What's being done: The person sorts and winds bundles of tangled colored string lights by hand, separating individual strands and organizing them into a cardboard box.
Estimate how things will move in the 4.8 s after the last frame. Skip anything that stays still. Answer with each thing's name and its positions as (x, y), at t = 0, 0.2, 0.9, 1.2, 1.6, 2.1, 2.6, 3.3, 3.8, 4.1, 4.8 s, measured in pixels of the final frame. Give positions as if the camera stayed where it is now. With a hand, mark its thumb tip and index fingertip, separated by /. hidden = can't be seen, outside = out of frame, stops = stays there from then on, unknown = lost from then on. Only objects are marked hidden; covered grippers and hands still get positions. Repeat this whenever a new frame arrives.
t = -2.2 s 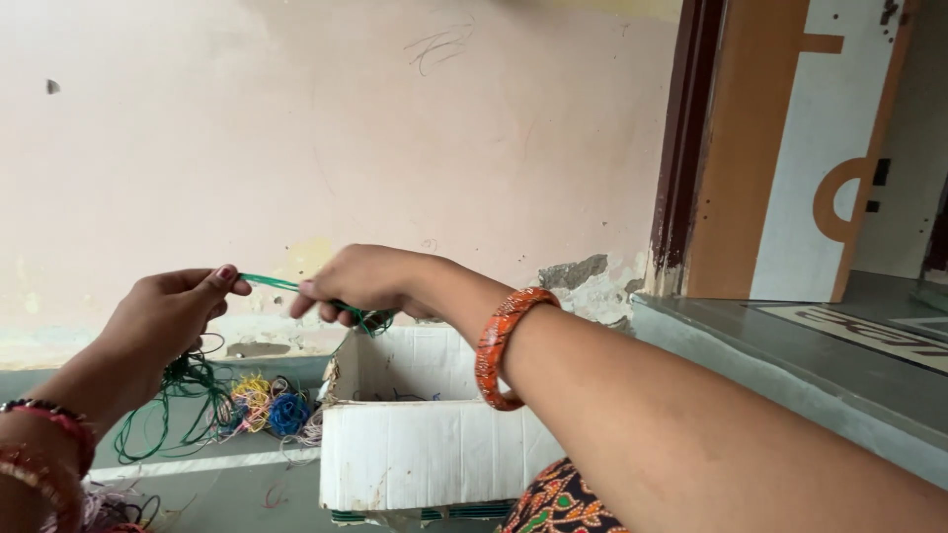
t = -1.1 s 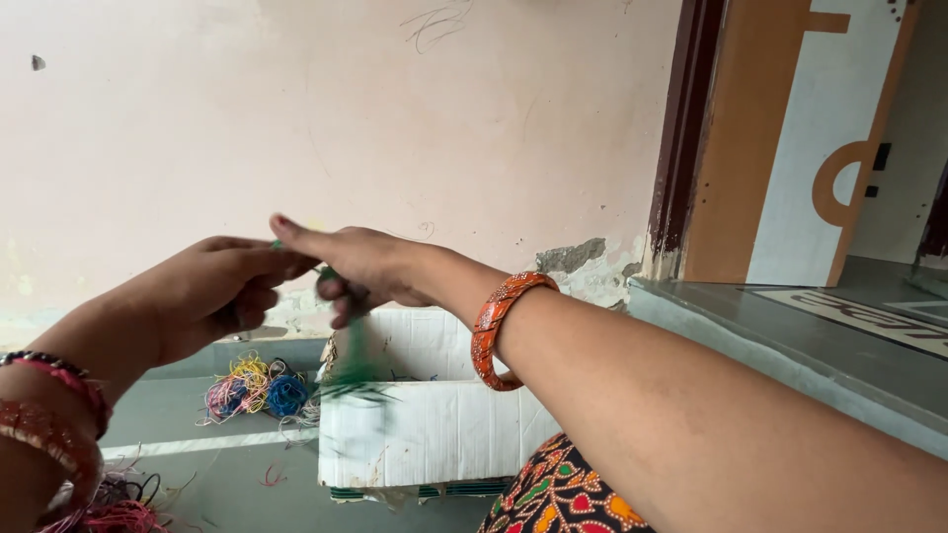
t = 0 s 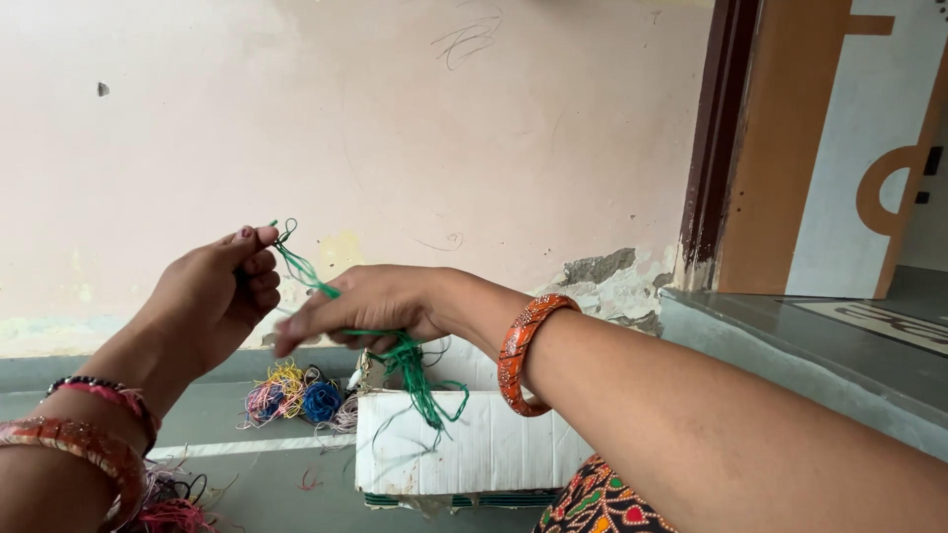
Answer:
green string bundle: (388, 349) (398, 318) (375, 352) (359, 320) (335, 267) (287, 243) (328, 312) (337, 305) (304, 281) (295, 276) (296, 293)
left hand: (246, 233)/(272, 241) (268, 257)/(287, 290) (254, 224)/(279, 209) (282, 284)/(297, 281) (292, 240)/(284, 271) (298, 252)/(313, 242) (320, 256)/(293, 287) (304, 261)/(322, 287) (257, 257)/(270, 259) (264, 238)/(287, 236) (278, 235)/(306, 286)
right hand: (274, 329)/(292, 356) (349, 256)/(363, 299) (292, 325)/(336, 359) (311, 324)/(333, 343) (359, 285)/(366, 287) (319, 305)/(312, 318) (325, 252)/(320, 263) (327, 236)/(334, 248) (330, 297)/(344, 316) (312, 330)/(319, 345) (297, 289)/(303, 236)

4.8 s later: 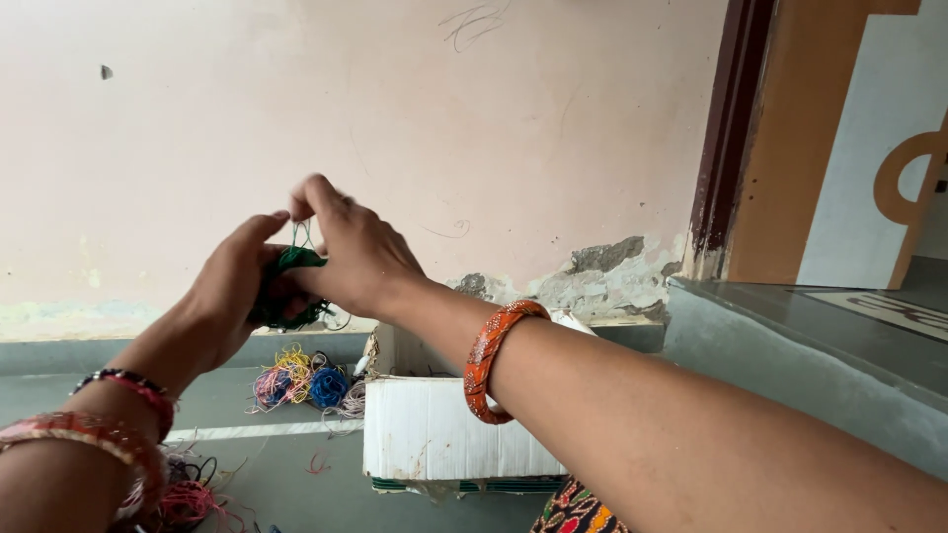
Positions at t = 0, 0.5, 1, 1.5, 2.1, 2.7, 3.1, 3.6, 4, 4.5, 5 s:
green string bundle: (290, 284) (322, 311) (389, 298) (409, 353) (430, 377) (433, 381) (416, 373) hidden hidden hidden hidden
left hand: (273, 225)/(302, 276) (333, 250)/(338, 296) (387, 283)/(378, 305) (397, 353)/(396, 349) (407, 362)/(416, 359) (423, 366)/(418, 367) (409, 343)/(412, 333) (341, 349)/(342, 342) (319, 387)/(321, 374) (319, 473)/(306, 465) outside
right hand: (292, 280)/(297, 226) (326, 295)/(337, 281) (391, 286)/(400, 291) (418, 342)/(420, 340) (437, 364)/(431, 354) (432, 356)/(426, 356) (423, 330)/(418, 325) (359, 326)/(355, 325) (338, 361)/(330, 356) (336, 449)/(333, 437) outside

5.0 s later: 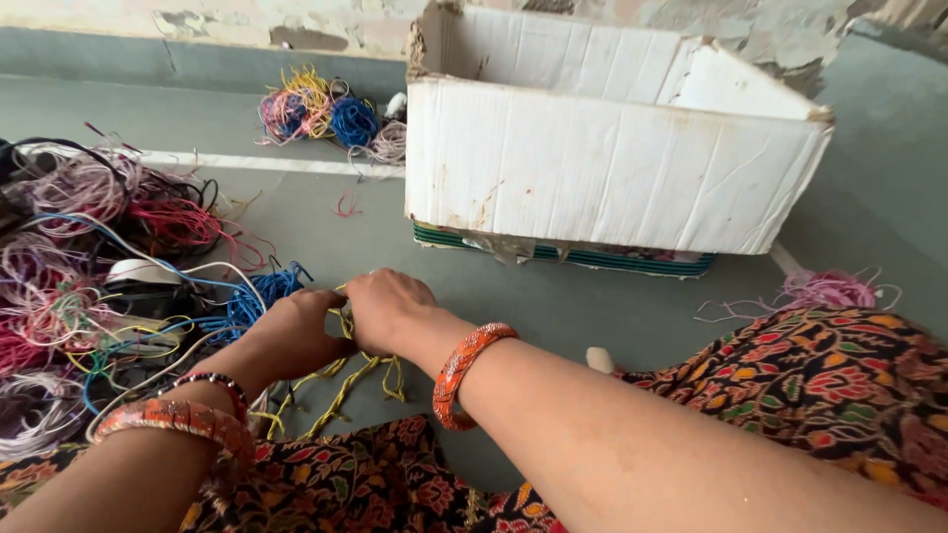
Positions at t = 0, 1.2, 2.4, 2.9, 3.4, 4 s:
yellow twisted string: (344, 363) outside outside hidden outside hidden

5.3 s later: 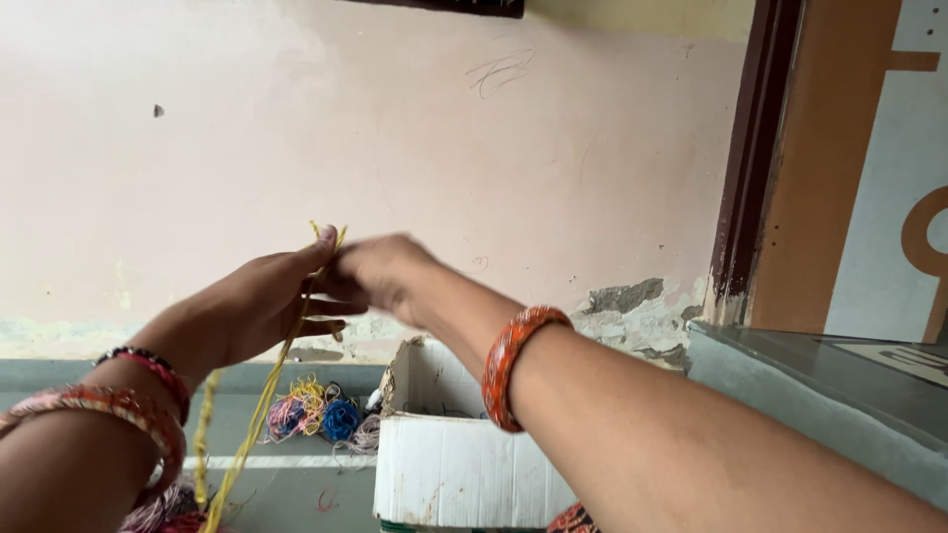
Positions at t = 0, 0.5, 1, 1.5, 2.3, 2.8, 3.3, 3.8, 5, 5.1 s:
yellow twisted string: (290, 341) (296, 314) (273, 221) (197, 242) (257, 262) (246, 302) (245, 296) (232, 302) (215, 299) (201, 294)
black twisted string: hidden hidden (150, 424) (131, 398) (194, 406) (232, 375) (263, 391) (237, 384) (346, 466) (354, 472)
left hand: (329, 237)/(361, 282) (325, 225)/(347, 244) (292, 212)/(302, 244) (253, 190)/(266, 207) (242, 276)/(257, 298) (258, 246)/(267, 252) (243, 294)/(256, 313) (205, 289)/(239, 297) (175, 279)/(205, 281) (166, 275)/(194, 278)
right hand: (330, 262)/(316, 266) (330, 304)/(375, 328) (322, 165)/(309, 182) (236, 151)/(222, 212) (328, 204)/(310, 235) (284, 233)/(256, 261) (287, 288)/(327, 334) (234, 319)/(223, 338) (344, 378)/(348, 375) (359, 413)/(365, 400)

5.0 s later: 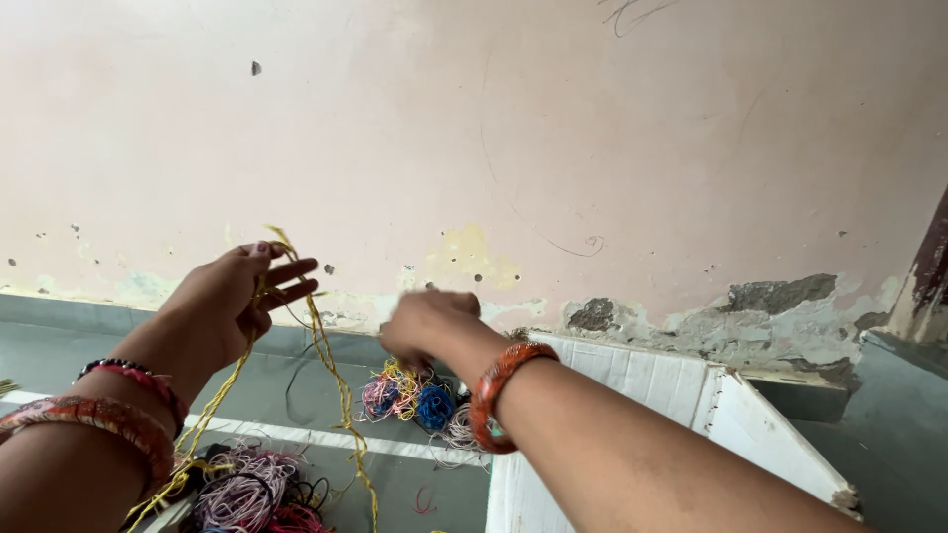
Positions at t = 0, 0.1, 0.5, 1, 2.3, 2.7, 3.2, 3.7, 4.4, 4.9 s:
yellow twisted string: (296, 274) (282, 268) (339, 325) (315, 264) (302, 250) (257, 232) (302, 229) (285, 282) (287, 304) (335, 279)
black twisted string: (423, 477) (431, 483) (466, 509) stops
left hand: (256, 251)/(287, 254) (248, 247)/(276, 250) (302, 245)/(325, 257) (288, 299)/(300, 321) (288, 277)/(278, 293) (252, 247)/(268, 267) (299, 222)/(304, 245) (265, 271)/(219, 280) (370, 169)/(359, 179) (399, 176)/(393, 212)
right hand: (425, 368)/(430, 364) (440, 408)/(447, 392) (310, 287)/(295, 251) (347, 247)/(339, 249) (338, 214)/(318, 222) (265, 274)/(261, 281) (210, 288)/(211, 309) (308, 200)/(301, 234) (359, 143)/(352, 188) (402, 152)/(407, 198)

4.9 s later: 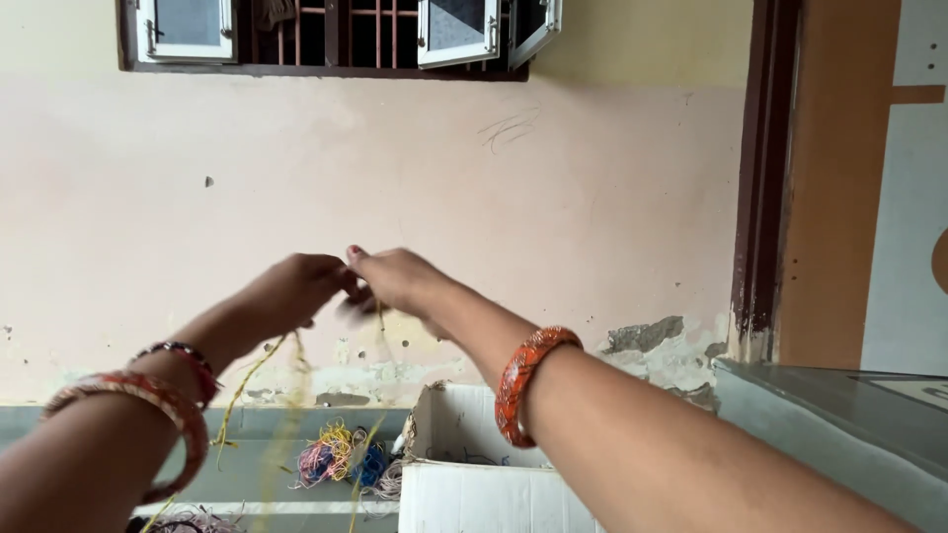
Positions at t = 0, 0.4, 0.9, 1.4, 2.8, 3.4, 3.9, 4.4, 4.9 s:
yellow twisted string: (296, 355) (329, 334) (345, 330) (353, 330) (317, 365) (314, 390) (298, 381) (293, 407) (283, 398)
left hand: (347, 272)/(341, 300) (306, 354)/(290, 386) (331, 340)/(319, 372) (341, 336)/(326, 366) (273, 351)/(269, 365) (334, 338)/(333, 373) (334, 326)/(327, 370) (326, 315)/(331, 362) (297, 301)/(310, 334)
right hand: (350, 257)/(354, 288) (431, 278)/(432, 304) (382, 305)/(383, 328) (421, 285)/(413, 296) (364, 297)/(366, 326) (399, 295)/(395, 281) (417, 265)/(404, 288) (347, 325)/(354, 359) (344, 328)/(357, 356)

